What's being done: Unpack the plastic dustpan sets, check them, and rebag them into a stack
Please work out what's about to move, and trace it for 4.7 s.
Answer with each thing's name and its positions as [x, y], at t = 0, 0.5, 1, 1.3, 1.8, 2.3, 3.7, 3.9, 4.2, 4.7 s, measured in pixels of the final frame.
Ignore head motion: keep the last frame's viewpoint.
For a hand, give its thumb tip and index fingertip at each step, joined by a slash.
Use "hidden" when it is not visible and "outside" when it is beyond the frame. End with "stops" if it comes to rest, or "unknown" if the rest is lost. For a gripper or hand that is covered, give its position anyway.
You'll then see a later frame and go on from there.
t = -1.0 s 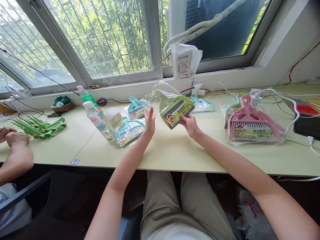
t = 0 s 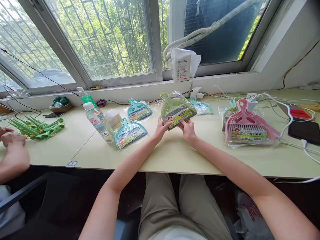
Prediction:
green dustpan and brush set: [178, 111] [180, 109] [176, 111] [165, 110] [172, 115] [172, 114] [197, 106] stops
clear plastic bag: [178, 109] [180, 108] [176, 110] [165, 110] [172, 115] [172, 114] [197, 106] stops
teal dustpan: [130, 133] [130, 133] [130, 133] [130, 133] [130, 133] [130, 133] [145, 130] [162, 124] [170, 115] [165, 114]
teal hand brush: [130, 133] [130, 133] [130, 133] [130, 133] [130, 133] [130, 133] [144, 130] [162, 124] [170, 116] [166, 114]
colorful paper label: [131, 137] [131, 137] [131, 137] [131, 137] [131, 137] [131, 137] [146, 135] [165, 129] [172, 122] [170, 120]
clear plastic bag: [130, 134] [130, 134] [130, 134] [130, 134] [130, 134] [130, 134] [145, 131] [164, 125] [171, 116] [166, 116]
left hand: [172, 120]/[166, 113] [172, 119]/[174, 119] [171, 123]/[170, 120] [161, 120]/[160, 115] [165, 124]/[166, 123] [167, 119]/[168, 120] unknown
right hand: [178, 117]/[180, 118] [181, 114]/[184, 115] [178, 117]/[179, 117] [183, 117]/[180, 113] [184, 115]/[184, 116] [182, 120]/[182, 115] [156, 122]/[158, 123] [177, 116]/[179, 118] [185, 113]/[188, 115] [175, 119]/[177, 120]

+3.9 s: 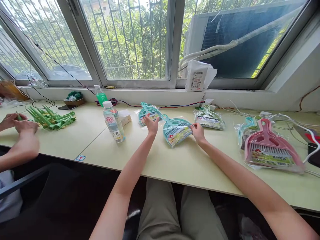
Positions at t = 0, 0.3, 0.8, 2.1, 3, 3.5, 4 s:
teal dustpan: [177, 130] [185, 122] [181, 120] [190, 123] [195, 139] [188, 140] [172, 131]
teal hand brush: [177, 131] [185, 123] [181, 121] [190, 124] [190, 140] [187, 139] [206, 129]
colorful paper label: [179, 136] [186, 129] [185, 128] [193, 128] [218, 141] stops
clear plastic bag: [177, 131] [185, 124] [181, 122] [144, 115] [149, 117] stops
left hand: [158, 117]/[152, 113] [171, 119]/[174, 124] [171, 124]/[169, 122] [153, 114]/[150, 110] [183, 125]/[183, 130] [182, 124]/[182, 130] [165, 122]/[165, 126]
right hand: [189, 124]/[191, 127] [199, 122]/[201, 124] [188, 127]/[189, 129] [193, 125]/[197, 123] [184, 131]/[185, 131] [188, 129]/[188, 129] [203, 119]/[196, 126]

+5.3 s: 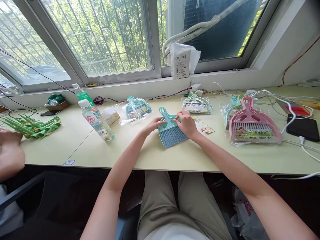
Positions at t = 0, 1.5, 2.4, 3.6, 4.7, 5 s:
teal dustpan: [171, 130] [166, 123] [169, 119] [172, 116] [168, 120] [170, 115]
teal hand brush: [170, 129] [165, 122] [168, 119] [172, 116] [168, 120] [170, 115]
colorful paper label: [204, 126] [196, 132] [171, 128] [175, 121] [172, 124] [173, 120]
clear plastic bag: [134, 112] [134, 112] [134, 112] [138, 116] [145, 111] [150, 102]
left hand: [170, 122]/[170, 123] [161, 121]/[162, 118] [168, 125]/[165, 116] [149, 120]/[149, 123] [154, 118]/[155, 114] [156, 114]/[154, 106]
right hand: [174, 119]/[175, 120] [193, 125]/[194, 123] [176, 120]/[178, 121] [175, 119]/[176, 118] [174, 123]/[173, 121] [174, 120]/[174, 118]

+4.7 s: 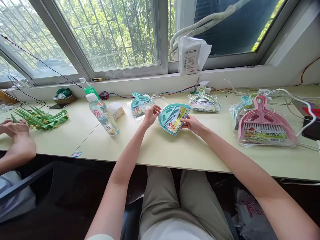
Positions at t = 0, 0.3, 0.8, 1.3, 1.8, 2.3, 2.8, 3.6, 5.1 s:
teal dustpan: [174, 117] [175, 112] [174, 114] [179, 108] [180, 106] [183, 106] [178, 107] [181, 106] [187, 102]
teal hand brush: [174, 117] [175, 112] [174, 113] [178, 108] [179, 106] [182, 106] [178, 107] [180, 106] [186, 102]
colorful paper label: [178, 121] [179, 117] [178, 118] [181, 114] [182, 114] [184, 113] [180, 115] [181, 117] [188, 109]
clear plastic bag: [150, 107] [156, 97] [158, 99] [172, 95] [179, 100] [182, 102] [178, 103] [181, 103] [186, 102]
left hand: [159, 114]/[161, 111] [161, 110]/[160, 102] [160, 108]/[159, 99] [166, 110]/[163, 101] [169, 109]/[171, 110] [177, 118]/[178, 115] [174, 116]/[171, 110] [177, 117]/[172, 107] [184, 125]/[188, 125]
right hand: [179, 120]/[178, 118] [180, 117]/[179, 115] [177, 118]/[178, 116] [181, 115]/[183, 113] [180, 114]/[182, 113] [183, 113]/[186, 113] [180, 115]/[183, 114] [187, 111]/[187, 112] [191, 109]/[194, 107]

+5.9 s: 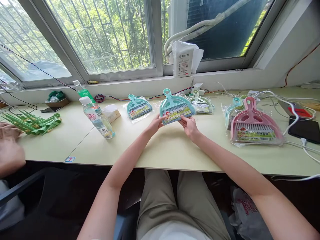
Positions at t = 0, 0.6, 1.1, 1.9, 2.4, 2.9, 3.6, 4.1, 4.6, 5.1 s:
teal dustpan: [175, 108] [170, 109] [168, 111] [174, 110] [172, 111] [184, 107] [199, 102] stops
teal hand brush: [175, 107] [170, 109] [168, 111] [174, 110] [172, 111] [184, 107] [199, 102] stops
colorful paper label: [177, 115] [172, 114] [169, 115] [176, 116] [172, 119] [184, 114] [199, 106] stops
clear plastic bag: [175, 107] [170, 109] [168, 112] [174, 111] [172, 112] [184, 108] [199, 103] stops
teal dustpan: [138, 107] [138, 107] [138, 107] [138, 107] [138, 107] [136, 106] [151, 117] [165, 126] [166, 119] [164, 112]
teal hand brush: [139, 108] [139, 108] [139, 108] [139, 108] [139, 108] [136, 107] [152, 117] [165, 126] [166, 119] [164, 112]
colorful paper label: [140, 111] [140, 111] [140, 111] [140, 111] [140, 111] [138, 110] [157, 117] [165, 130] [167, 124] [166, 118]
clear plastic bag: [139, 109] [139, 109] [139, 109] [139, 109] [139, 109] [136, 108] [153, 118] [166, 129] [167, 122] [165, 115]
left hand: [168, 116]/[168, 113] [164, 118]/[162, 113] [159, 118]/[157, 117] [165, 114]/[168, 116] [165, 120]/[163, 116] [146, 117]/[145, 112] [162, 127]/[165, 129] [166, 123]/[165, 125] [156, 112]/[155, 113] [153, 110]/[153, 107]
right hand: [180, 115]/[183, 112] [180, 113]/[178, 115] [182, 113]/[181, 115] [186, 112]/[187, 106] [179, 119]/[183, 105] unknown

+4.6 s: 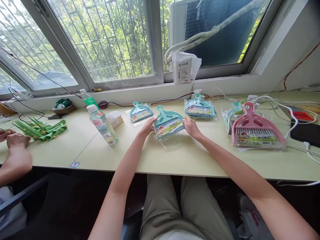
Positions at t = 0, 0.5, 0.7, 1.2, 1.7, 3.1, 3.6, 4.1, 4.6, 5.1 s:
teal dustpan: [168, 124] [166, 117] [168, 116] [171, 117] [174, 119] [174, 127] [159, 131] [160, 126] [176, 136] [174, 137]
teal hand brush: [168, 124] [166, 117] [168, 117] [171, 117] [174, 119] [186, 131] [191, 136] [183, 130] [175, 135] [174, 137]
colorful paper label: [170, 129] [168, 123] [171, 122] [175, 123] [178, 123] [202, 137] stops
clear plastic bag: [169, 127] [167, 120] [169, 119] [170, 118] [136, 116] [138, 118] stops
left hand: [158, 118]/[158, 118] [155, 116]/[155, 113] [156, 116]/[158, 116] [158, 118]/[160, 118] [129, 120]/[123, 116] [164, 116]/[168, 115] [154, 122]/[152, 124] [153, 119]/[154, 119] [172, 125]/[173, 125] [173, 127]/[172, 128]
right hand: [183, 120]/[183, 124] [177, 118]/[178, 123] [176, 121]/[179, 120] [177, 123]/[179, 115] [179, 122]/[182, 117] [181, 116]/[178, 122] [190, 124]/[189, 123] [183, 119]/[184, 118] [175, 122]/[177, 117] [174, 127]/[174, 124]

